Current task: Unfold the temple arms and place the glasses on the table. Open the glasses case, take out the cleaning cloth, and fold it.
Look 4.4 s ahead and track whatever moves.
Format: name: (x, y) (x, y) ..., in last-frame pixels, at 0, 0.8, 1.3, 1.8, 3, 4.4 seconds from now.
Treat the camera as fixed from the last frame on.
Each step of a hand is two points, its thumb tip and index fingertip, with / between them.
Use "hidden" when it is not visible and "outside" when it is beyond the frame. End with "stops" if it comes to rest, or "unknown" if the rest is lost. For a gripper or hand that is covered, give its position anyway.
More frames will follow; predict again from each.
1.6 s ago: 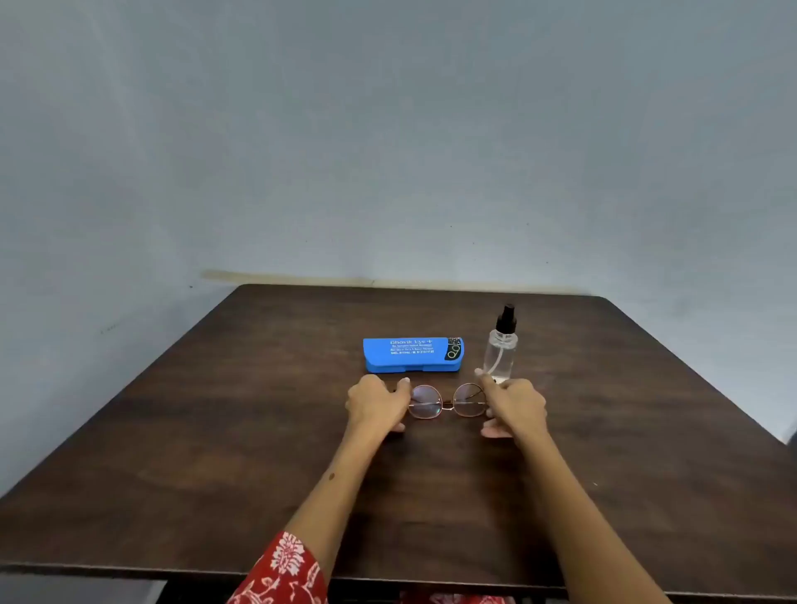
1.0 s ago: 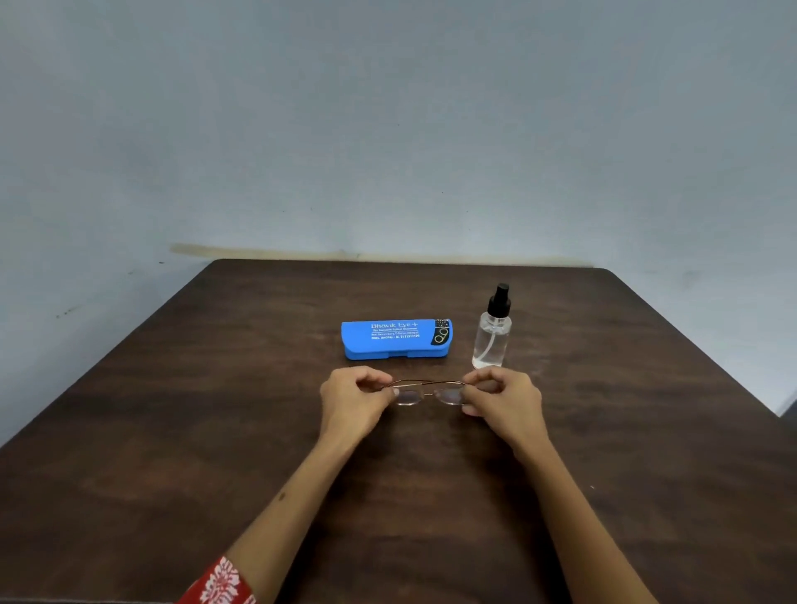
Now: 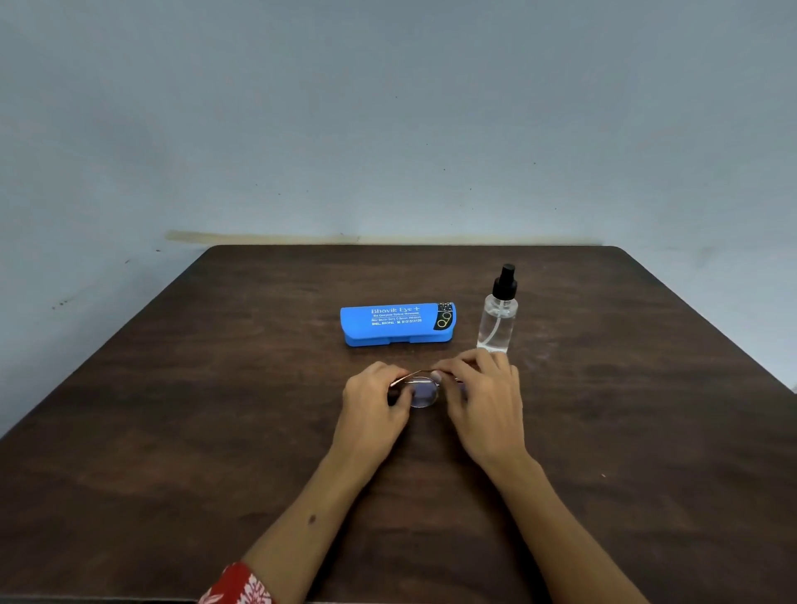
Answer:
metal-framed glasses: (436, 387) (456, 390) (460, 387) (471, 386) stops
blue glasses case: (398, 324) (398, 324) (398, 324) (398, 324) (398, 324) (348, 333)
left hand: (411, 387)/(410, 376) (427, 382)/(427, 379) (421, 385)/(430, 369) (419, 377)/(423, 374) (358, 361)/(321, 301) (320, 361)/(293, 306)
right hand: (441, 372)/(439, 369) (527, 340)/(523, 331) (535, 337)/(531, 325) (549, 340)/(545, 328) (381, 331)/(402, 295) (334, 328)/(331, 311)

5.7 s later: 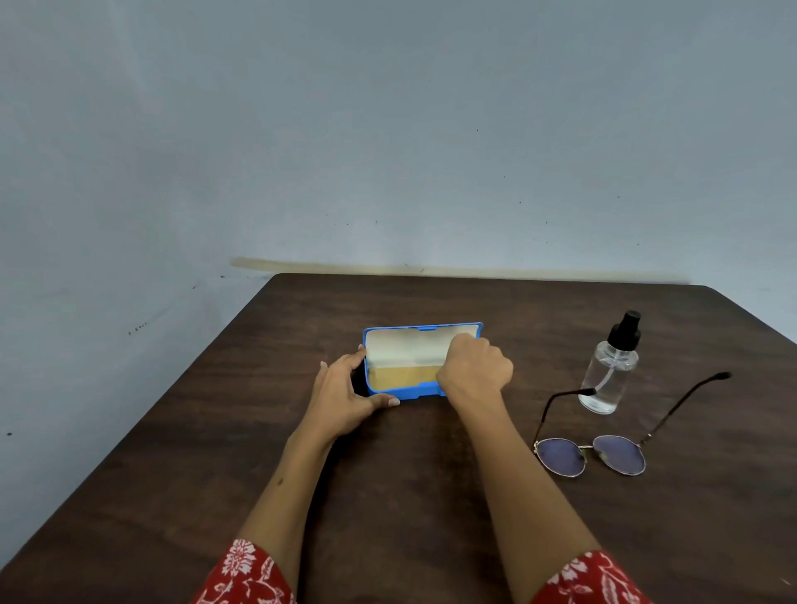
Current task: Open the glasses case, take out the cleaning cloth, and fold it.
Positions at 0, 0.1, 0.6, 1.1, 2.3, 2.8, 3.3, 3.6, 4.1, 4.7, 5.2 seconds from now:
yellow cleaning cloth: (407, 376) (407, 376) (407, 373) (460, 346) (536, 566) (529, 578) (532, 553) (534, 549) (524, 523) (530, 534) (521, 536)
left hand: (398, 394)/(360, 338) (398, 394)/(358, 338) (396, 393)/(357, 336) (408, 371)/(355, 319) (507, 511)/(525, 507) (501, 525)/(518, 509) (513, 521)/(509, 487) (510, 507)/(504, 485) (517, 525)/(500, 480) (516, 530)/(520, 495) (512, 521)/(514, 510)
right hand: (459, 369)/(457, 357) (456, 370)/(453, 360) (455, 357)/(458, 342) (430, 298)/(452, 281) (546, 540)/(523, 534) (529, 537)/(503, 514) (530, 511)/(507, 494) (532, 506)/(521, 489) (519, 514)/(520, 480) (532, 528)/(527, 513) (531, 523)/(522, 527)

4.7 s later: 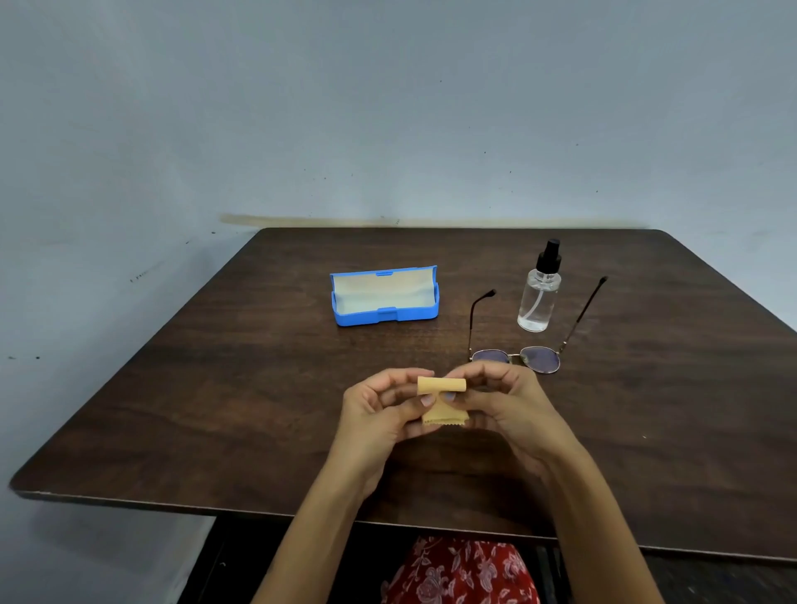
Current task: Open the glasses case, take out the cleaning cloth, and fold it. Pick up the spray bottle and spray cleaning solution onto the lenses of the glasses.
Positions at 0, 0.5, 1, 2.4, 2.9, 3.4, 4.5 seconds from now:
metal-framed glasses: (516, 357) (516, 357) (516, 357) (516, 357) (516, 357) (516, 357) (495, 341)
yellow cleaning cloth: (443, 402) (442, 409) (440, 425) stops
clear spray bottle with black nozzle: (540, 289) (540, 289) (540, 289) hidden hidden (590, 362) (566, 363)
left hand: (432, 399)/(436, 374) (433, 397)/(436, 390) (436, 417)/(445, 398) unknown
right hand: (447, 399)/(440, 385) (446, 397)/(439, 399) (448, 420)/(441, 417) unknown

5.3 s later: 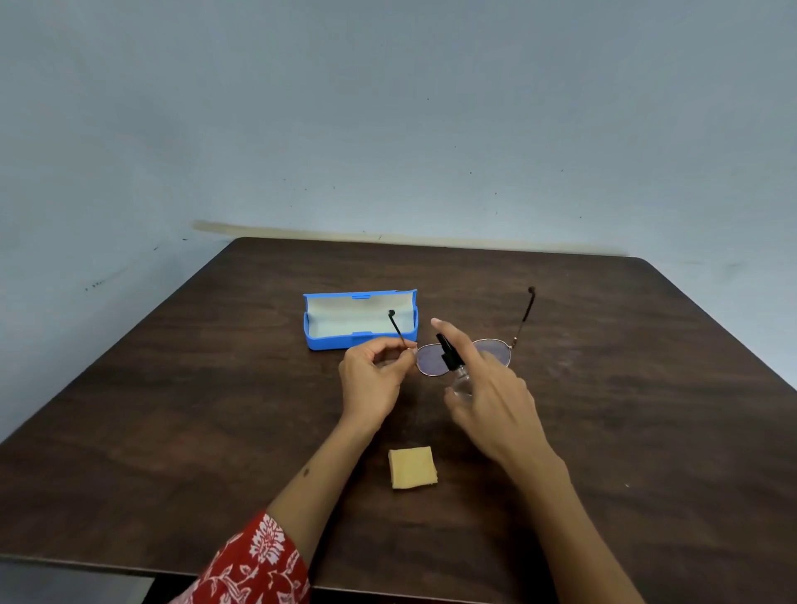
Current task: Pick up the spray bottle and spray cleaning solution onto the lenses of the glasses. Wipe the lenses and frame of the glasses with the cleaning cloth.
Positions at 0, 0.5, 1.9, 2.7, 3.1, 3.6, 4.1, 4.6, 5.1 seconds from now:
metal-framed glasses: (463, 354) (452, 344) (443, 341) (437, 340) (437, 348) stops
yellow cleaning cloth: (412, 467) (412, 467) (412, 467) (412, 467) (412, 467) (427, 410) (412, 354) stops
clear spray bottle with black nozzle: (461, 374) (461, 380) (526, 366) (551, 328) stops
left hand: (414, 351)/(415, 342) (409, 349)/(407, 339) (403, 344)/(402, 338) (397, 341)/(397, 336) (400, 350)/(400, 346) (404, 359)/(402, 353) (400, 355)/(397, 349) stops
right hand: (455, 381)/(438, 312) (456, 386)/(436, 326) (507, 384)/(510, 307) (518, 323)/(562, 297) (415, 440)/(445, 423) (414, 406)/(431, 398) (422, 369)/(417, 364) (419, 391)/(415, 370) (420, 388)/(417, 371)

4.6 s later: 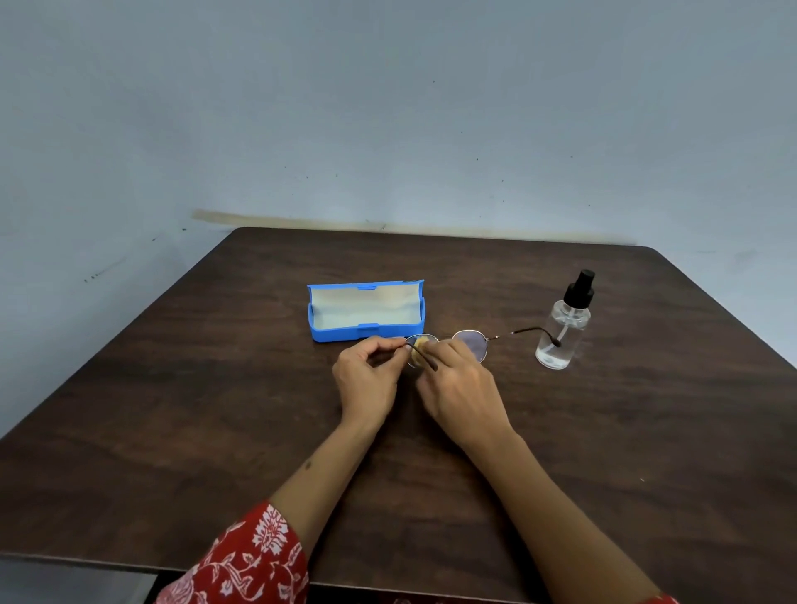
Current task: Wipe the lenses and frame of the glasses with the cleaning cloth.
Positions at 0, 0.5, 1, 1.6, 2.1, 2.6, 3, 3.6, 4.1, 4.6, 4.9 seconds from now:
yellow cleaning cloth: (421, 351) (421, 348) (421, 336) (426, 336) (410, 354) (418, 347) (418, 346) (410, 351) (421, 339) (408, 359) (413, 346)
right hand: (427, 383)/(423, 362) (428, 380)/(424, 363) (430, 361)/(424, 344) (432, 365)/(430, 348) (422, 380)/(415, 367) (429, 375)/(423, 357) (428, 371)/(423, 358) (426, 369)/(419, 356) (429, 365)/(427, 347) (425, 385)/(414, 372) (428, 369)/(415, 357)

